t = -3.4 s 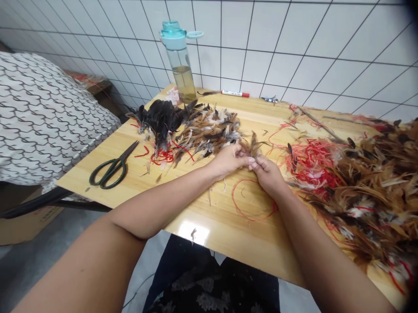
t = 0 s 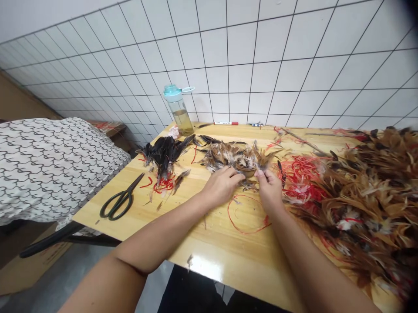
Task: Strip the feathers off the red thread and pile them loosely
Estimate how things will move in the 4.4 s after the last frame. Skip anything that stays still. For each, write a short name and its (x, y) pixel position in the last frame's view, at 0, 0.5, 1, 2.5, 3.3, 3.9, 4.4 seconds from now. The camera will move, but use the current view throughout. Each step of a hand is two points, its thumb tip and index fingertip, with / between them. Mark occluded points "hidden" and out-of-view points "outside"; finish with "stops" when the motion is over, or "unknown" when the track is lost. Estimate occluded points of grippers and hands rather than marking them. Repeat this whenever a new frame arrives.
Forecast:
small bunch of brown feathers: (261, 161) (254, 165) (249, 167) (253, 165) (247, 168) (249, 167) (252, 166)
left hand: (236, 182)/(243, 180) (234, 180)/(238, 181) (231, 182)/(231, 184) (238, 185)/(238, 186) (240, 178)/(235, 178) (238, 182)/(239, 182) (234, 180)/(237, 183)
right hand: (257, 170)/(256, 177) (251, 175)/(250, 182) (248, 177)/(249, 186) (251, 175)/(249, 179) (244, 179)/(248, 187) (245, 177)/(245, 179) (247, 175)/(246, 178)

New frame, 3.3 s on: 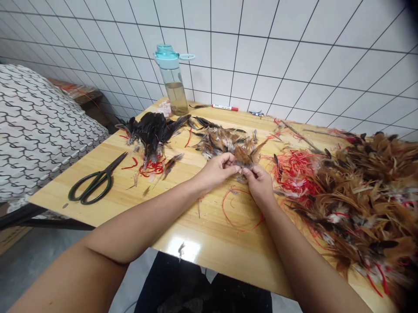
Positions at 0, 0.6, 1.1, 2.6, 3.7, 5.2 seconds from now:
left hand: (242, 168)/(236, 167) (237, 172)/(238, 171) (234, 169)/(236, 172) (221, 171)/(226, 175) (234, 169)/(231, 169) (235, 163)/(237, 160)
right hand: (244, 169)/(246, 177) (245, 167)/(244, 169) (247, 165)/(245, 168) (245, 167)/(242, 170) (236, 173)/(240, 180) (249, 165)/(247, 169)

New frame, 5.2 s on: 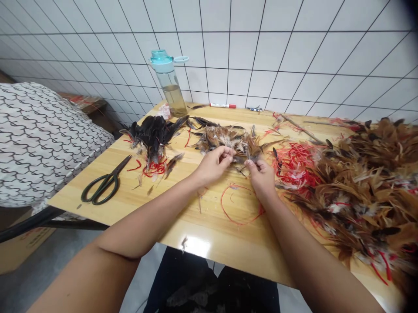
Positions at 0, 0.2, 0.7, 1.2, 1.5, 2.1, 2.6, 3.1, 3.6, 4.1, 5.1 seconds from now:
small bunch of brown feathers: (253, 150) (251, 150) (246, 153) (244, 155) (245, 155) (253, 152) (249, 151) (244, 154) (241, 156) (242, 155) (235, 157)
left hand: (232, 159)/(234, 156) (234, 159)/(233, 157) (237, 162)/(237, 162) (235, 163)/(237, 165) (235, 163)/(239, 159) (237, 172)/(237, 175) (234, 161)/(236, 157) (237, 161)/(234, 159) (234, 164)/(233, 162) (240, 167)/(236, 162) (242, 169)/(239, 165)
right hand: (247, 160)/(245, 164) (246, 161)/(244, 165) (241, 164)/(243, 171) (238, 166)/(242, 173) (237, 166)/(241, 171) (245, 159)/(248, 166) (243, 162)/(245, 167) (240, 166)/(241, 170) (235, 168)/(239, 175) (239, 168)/(239, 173) (230, 172)/(239, 179)

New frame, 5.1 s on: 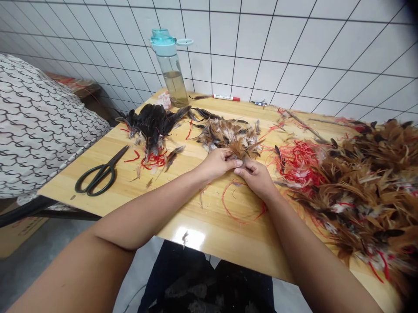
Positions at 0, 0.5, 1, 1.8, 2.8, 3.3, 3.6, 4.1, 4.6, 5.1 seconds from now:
small bunch of brown feathers: (240, 152) (251, 145) (257, 145) (250, 147) (246, 150) (253, 148) (256, 146) (257, 145) (255, 145) (251, 147)
left hand: (247, 166)/(243, 160) (235, 156)/(237, 152) (222, 162)/(226, 166) (241, 158)/(237, 157) (244, 163)/(240, 160) (216, 151)/(219, 154) (203, 153)/(207, 156) (207, 138)/(204, 141) (211, 146)/(202, 151) (234, 148)/(227, 146)
right hand: (233, 168)/(243, 175) (249, 158)/(247, 165) (253, 155)/(250, 163) (246, 160)/(242, 164) (240, 163)/(239, 169) unknown

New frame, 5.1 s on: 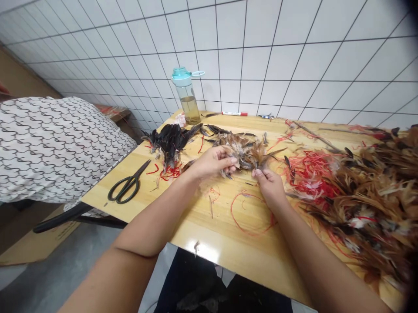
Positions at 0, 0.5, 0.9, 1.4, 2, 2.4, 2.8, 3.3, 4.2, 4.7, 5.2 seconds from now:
left hand: (240, 161)/(234, 159) (249, 171)/(246, 171) (238, 158)/(237, 158) (219, 158)/(213, 161) (228, 162)/(222, 162) (242, 169)/(238, 166) (249, 173)/(248, 167) (251, 174)/(247, 170) (248, 167)/(246, 164) (236, 157)/(237, 149) (223, 163)/(218, 164)

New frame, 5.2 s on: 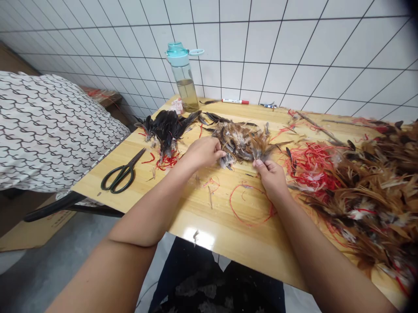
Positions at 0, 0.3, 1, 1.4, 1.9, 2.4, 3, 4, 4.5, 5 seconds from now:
small bunch of brown feathers: (261, 150) (259, 150) (256, 153) (256, 153) (260, 150) (258, 150) (252, 155) (257, 152) stops
left hand: (224, 154)/(218, 154) (226, 145)/(224, 147) (248, 159)/(246, 160) (249, 160)/(247, 161) (210, 154)/(212, 155) (217, 161)/(219, 162) (242, 162)/(239, 166) (224, 152)/(229, 155) (235, 155)/(238, 155) (244, 159)/(245, 162)
right hand: (255, 159)/(252, 165) (254, 160)/(251, 166) (249, 163)/(247, 167) (248, 165)/(248, 170) (253, 161)/(252, 167) (253, 162)/(251, 168) (246, 167)/(248, 175) (252, 163)/(249, 168) stops

